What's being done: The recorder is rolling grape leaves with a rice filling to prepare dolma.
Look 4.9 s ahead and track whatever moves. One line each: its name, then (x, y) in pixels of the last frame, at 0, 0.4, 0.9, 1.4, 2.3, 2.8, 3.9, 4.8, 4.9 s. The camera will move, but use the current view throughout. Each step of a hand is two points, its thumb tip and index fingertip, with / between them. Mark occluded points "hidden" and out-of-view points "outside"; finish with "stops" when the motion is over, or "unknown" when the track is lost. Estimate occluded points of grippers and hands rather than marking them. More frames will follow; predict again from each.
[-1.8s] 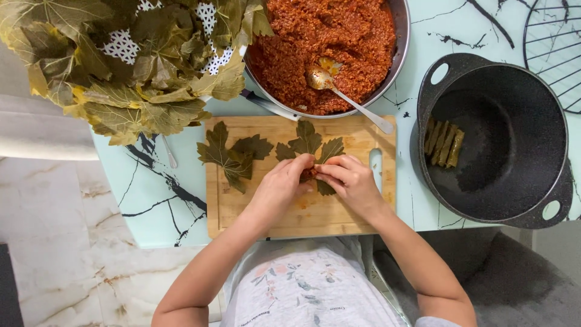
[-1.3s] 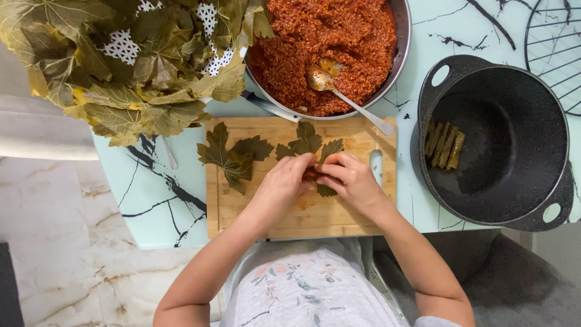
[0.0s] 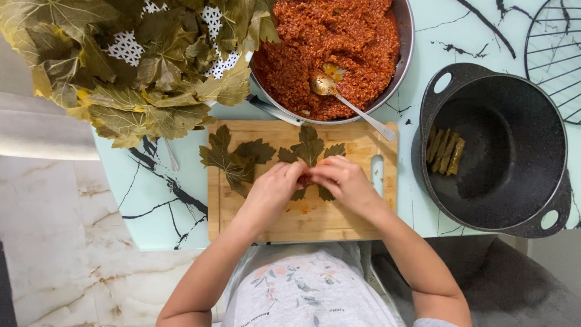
grape leaf with rice filling: (310, 154) (309, 153) (313, 165) (313, 165) (310, 161) (318, 152) (306, 157) (300, 150) (298, 150)
left hand: (299, 187)/(302, 171) (306, 186)/(309, 169) (309, 183)/(310, 169) (311, 114)/(312, 103) (316, 203)/(316, 195) (314, 165)/(313, 161) (283, 199)/(286, 193) (283, 166)/(279, 158) (277, 166)/(278, 156)
right hand: (316, 183)/(311, 173) (321, 184)/(317, 170) (328, 179)/(326, 162) (332, 117)/(340, 103) (345, 189)/(344, 173) (334, 169)/(339, 161) (334, 170)/(321, 158) (311, 176)/(304, 164) (305, 167)/(303, 161)

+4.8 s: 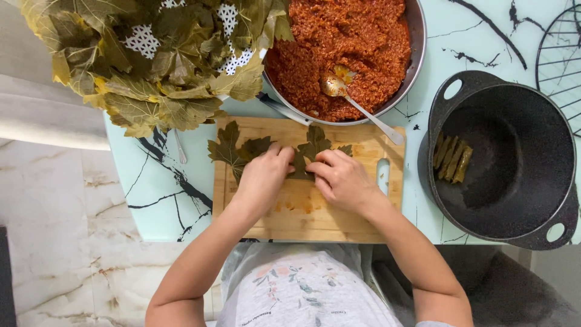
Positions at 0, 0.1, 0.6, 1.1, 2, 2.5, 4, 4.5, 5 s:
grape leaf with rice filling: (309, 153) (307, 153) (305, 162) (299, 162) (312, 165) (327, 162) (315, 167) (314, 159) (313, 151)
left hand: (289, 168)/(286, 159) (284, 167)/(285, 157) (295, 155)/(287, 150) (285, 154)/(277, 146) (298, 164)/(297, 157) (304, 169)/(310, 155) (307, 166)/(324, 164) (292, 157)/(308, 149) (305, 193)/(315, 182)
right hand: (317, 179)/(310, 167) (311, 169)/(310, 163) (306, 164)/(315, 155) (305, 166)/(303, 154) (309, 160)/(318, 151) (350, 170)/(355, 163) (337, 176)/(332, 165) (327, 177)/(329, 163) (329, 170)/(332, 150)

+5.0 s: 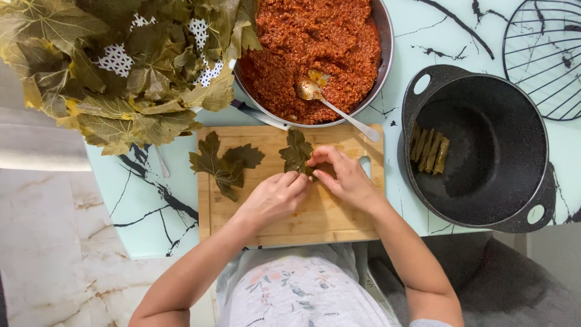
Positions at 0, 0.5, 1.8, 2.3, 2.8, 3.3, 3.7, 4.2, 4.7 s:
left hand: (295, 196)/(303, 185) (296, 195)/(304, 182) (293, 192)/(303, 176) (292, 191)/(301, 177) (293, 191)/(301, 177) (289, 193)/(299, 180) (297, 177)/(301, 167) (293, 182)/(298, 167) (299, 182)/(297, 166)
right hand: (316, 172)/(317, 152) (322, 143)/(319, 132) (313, 181)/(320, 164) (310, 163)/(310, 148) (301, 163)/(307, 148) (311, 149)/(313, 139) (306, 182)/(309, 172) (308, 178)/(312, 167) (308, 181)/(306, 170)

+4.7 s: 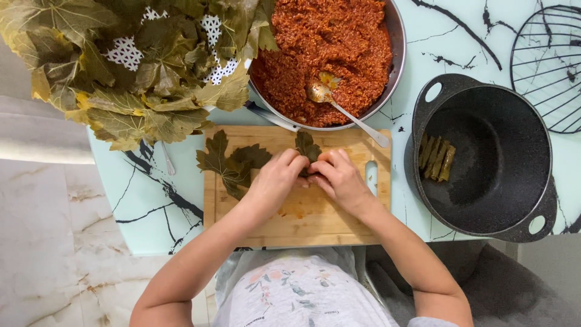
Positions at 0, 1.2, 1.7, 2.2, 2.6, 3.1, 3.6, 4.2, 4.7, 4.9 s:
left hand: (306, 182)/(305, 165) (303, 174)/(301, 164) (294, 177)/(301, 164) (292, 177)/(302, 161) (295, 177)/(303, 164) (295, 176)/(302, 163) (300, 173)/(301, 163) stops
right hand: (314, 180)/(313, 169) (311, 176)/(314, 166) (312, 174)/(314, 163) (314, 170)/(317, 162) (312, 155)/(312, 147) (309, 156)/(310, 147) (310, 153)/(310, 145) (309, 157)/(307, 150) (330, 121)/(327, 111) (328, 149)/(323, 138)

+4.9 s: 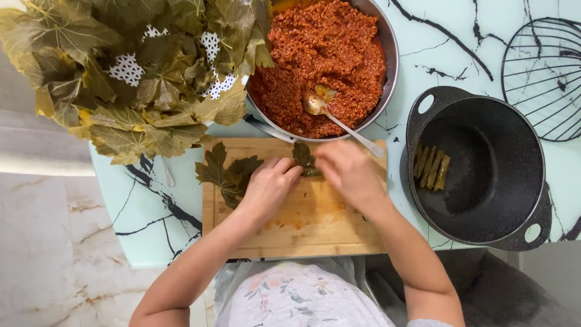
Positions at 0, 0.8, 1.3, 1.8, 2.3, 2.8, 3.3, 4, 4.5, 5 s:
grape leaf with rice filling: (306, 162) (305, 177) (308, 178) (307, 176) (307, 175) (306, 176) (309, 174) (307, 167) (306, 163) (306, 161)
left hand: (299, 179)/(298, 170) (291, 170)/(291, 154) (302, 177)/(299, 155) (296, 170)/(291, 153) (299, 163)/(290, 150) (282, 173)/(290, 163) (288, 200)/(300, 186) (293, 190)/(300, 179) (294, 180)/(298, 167) (289, 173)/(296, 157)
right hand: (326, 155)/(320, 145) (316, 171)/(318, 161) (312, 171)/(317, 156) (316, 164)/(320, 153) (317, 162)/(324, 157) (333, 168)/(317, 155) (315, 199)/(316, 184) (312, 183)/(311, 172) (311, 176)/(312, 166) (310, 172)/(312, 162)

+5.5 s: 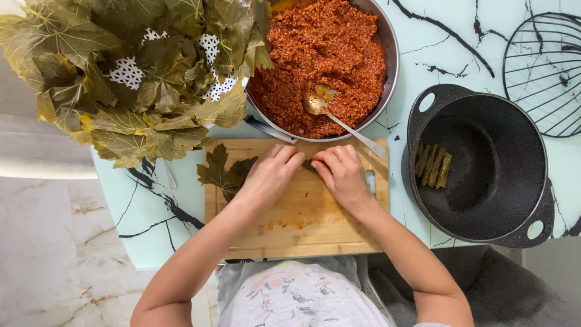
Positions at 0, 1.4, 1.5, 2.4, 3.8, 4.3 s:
grape leaf with rice filling: (309, 164) (461, 193) (470, 186) (467, 185) (482, 194) (482, 194)
dark green grape leaf: (224, 174) (224, 174) (224, 174) (224, 174) (267, 161) (276, 160)
left hand: (298, 169)/(301, 157) (400, 183)/(411, 160) (398, 171)/(415, 149) (388, 175)/(400, 156) (255, 171)/(261, 146) (259, 170)/(269, 153)
right hand: (312, 167)/(317, 159) (398, 195)/(401, 183) (419, 187)/(417, 173) (433, 190)/(440, 178) (283, 177)/(287, 157) (303, 160)/(305, 150)

